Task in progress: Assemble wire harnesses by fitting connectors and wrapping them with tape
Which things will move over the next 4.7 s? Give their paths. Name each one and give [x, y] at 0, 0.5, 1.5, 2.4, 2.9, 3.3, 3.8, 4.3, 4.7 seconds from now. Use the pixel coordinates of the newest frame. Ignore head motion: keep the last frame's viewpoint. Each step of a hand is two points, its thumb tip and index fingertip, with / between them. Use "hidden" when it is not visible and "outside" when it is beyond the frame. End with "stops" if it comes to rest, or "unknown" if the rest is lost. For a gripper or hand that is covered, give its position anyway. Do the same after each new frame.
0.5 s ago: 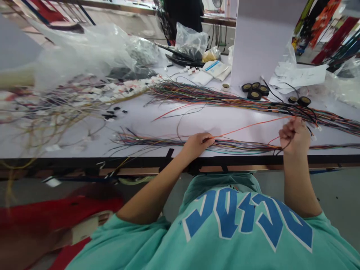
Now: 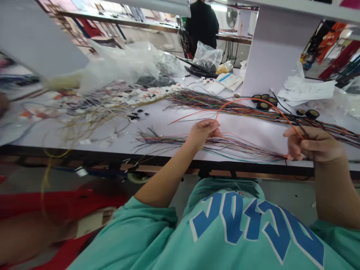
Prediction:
black wire: [304, 132] [303, 95] [189, 124] [192, 119] [191, 121] stops
orange wire: [253, 99] [252, 111] [180, 114] [184, 107] [184, 111] stops
left hand: [221, 126]/[218, 129] [217, 137]/[214, 139] [159, 91]/[162, 91] [160, 97]/[165, 98] [159, 94]/[160, 92] unknown
right hand: [302, 147]/[284, 136] [302, 98]/[296, 103] [185, 129]/[188, 132] [187, 121]/[190, 128] [187, 123]/[189, 129] [188, 122]/[189, 128] [188, 124]/[189, 128] [186, 124]/[188, 129] [187, 125]/[185, 130]

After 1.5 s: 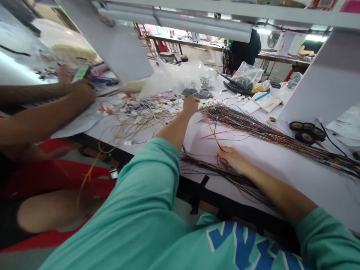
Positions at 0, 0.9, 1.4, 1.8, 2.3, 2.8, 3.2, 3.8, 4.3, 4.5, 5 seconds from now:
black wire: [219, 147] [224, 143] [222, 144] [224, 144] [223, 144] [223, 145] [222, 146] [181, 130] [187, 140] [202, 163] [243, 190]
orange wire: [214, 135] [219, 129] [218, 132] [218, 132] [218, 131] [217, 132] [216, 133] [216, 160] [216, 172] [222, 196] [267, 210]
small white connector: hidden hidden hidden hidden hidden hidden hidden [170, 133] [157, 153] [168, 173] [208, 188]
right hand: [215, 152]/[217, 156] [219, 145]/[220, 152] [218, 146]/[218, 152] [219, 145]/[219, 151] [219, 146]/[219, 152] [217, 146]/[218, 152] [217, 147]/[215, 152] [177, 131]/[176, 138] [169, 138]/[168, 148] [195, 168]/[190, 165] [240, 193]/[236, 199]

